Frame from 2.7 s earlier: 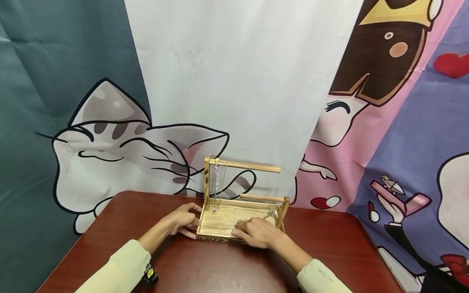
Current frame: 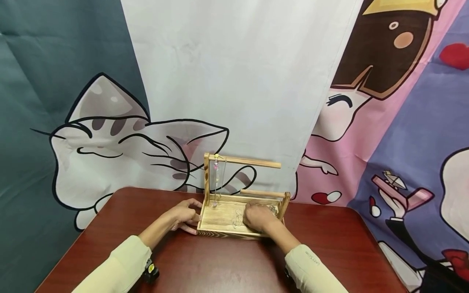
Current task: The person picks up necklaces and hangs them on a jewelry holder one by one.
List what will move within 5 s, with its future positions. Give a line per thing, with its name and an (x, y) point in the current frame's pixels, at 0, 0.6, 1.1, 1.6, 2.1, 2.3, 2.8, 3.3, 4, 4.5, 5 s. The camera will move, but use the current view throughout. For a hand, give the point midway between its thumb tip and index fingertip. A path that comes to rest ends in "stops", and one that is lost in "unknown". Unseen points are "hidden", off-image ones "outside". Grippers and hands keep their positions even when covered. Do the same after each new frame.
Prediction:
thin silver necklace: (238, 219) (237, 219) (236, 220) (237, 219) (237, 219) (236, 219) (237, 219) (237, 218) (238, 217) (243, 211) (250, 203)
right hand: (247, 216) (241, 213) (240, 214) (241, 215) (242, 218) (243, 218) (241, 212) (240, 212) (241, 208) (247, 196) (252, 185)

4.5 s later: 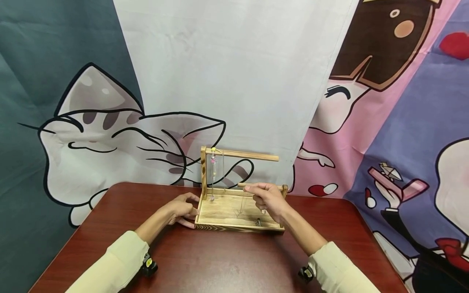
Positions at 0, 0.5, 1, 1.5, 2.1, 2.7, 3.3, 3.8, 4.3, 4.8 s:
thin silver necklace: (241, 205) (248, 198) (253, 187) (263, 175) (276, 159) (281, 156) (276, 167) (266, 171) (253, 173) (242, 175)
right hand: (245, 191) (250, 179) (256, 167) (269, 152) (283, 132) (290, 126) (281, 142) (270, 149) (256, 154) (243, 158)

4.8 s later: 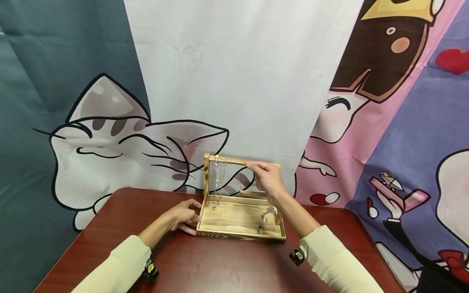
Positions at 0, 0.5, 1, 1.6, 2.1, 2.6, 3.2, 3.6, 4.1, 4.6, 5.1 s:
right hand: (245, 165) (239, 167) (241, 173) (244, 179) (246, 187) (243, 199) (243, 208) (248, 209) (256, 211) (250, 219) (241, 216)

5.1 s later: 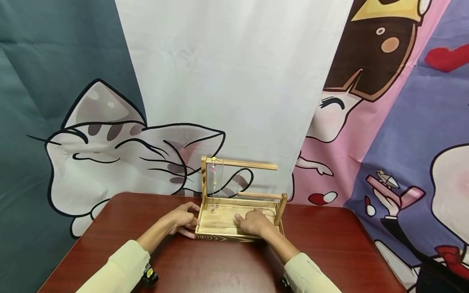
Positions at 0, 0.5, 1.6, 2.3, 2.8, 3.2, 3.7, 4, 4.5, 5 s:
silver link necklace with pendant: (258, 212) (246, 213) (239, 217) (239, 217) (240, 217) (240, 217) (241, 216) (242, 216) (243, 216) (246, 211)
right hand: (240, 218) (223, 224) (248, 211) (251, 215) (250, 209) (245, 210) (247, 207) (247, 208) (246, 207) (247, 197)

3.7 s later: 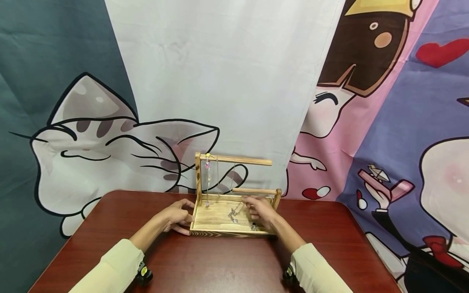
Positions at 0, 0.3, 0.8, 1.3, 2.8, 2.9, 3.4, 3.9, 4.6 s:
silver link necklace with pendant: (236, 212) (237, 212) (238, 213) (241, 208) (256, 181) (258, 177) (267, 165) (276, 156) (271, 163)
right hand: (242, 203) (242, 204) (241, 204) (242, 193) (260, 155) (263, 151) (275, 133) (285, 120) (276, 137)

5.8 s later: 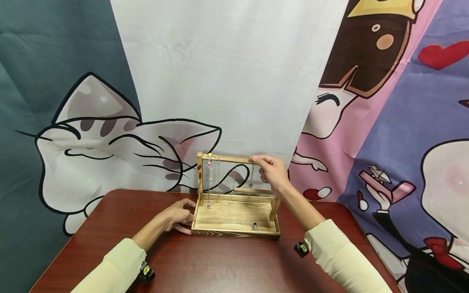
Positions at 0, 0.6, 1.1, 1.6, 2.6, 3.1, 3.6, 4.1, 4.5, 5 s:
silver link necklace with pendant: (251, 177) (240, 182) stops
small chain with dark charm: (254, 227) (254, 227) (254, 227) (254, 227) (254, 227) (254, 225) (252, 225) (240, 220) (246, 219) (246, 222)
right hand: (250, 158) (242, 165) (244, 168) (247, 174) (252, 206) (254, 227) (256, 229) (242, 221) (252, 215) (245, 223)

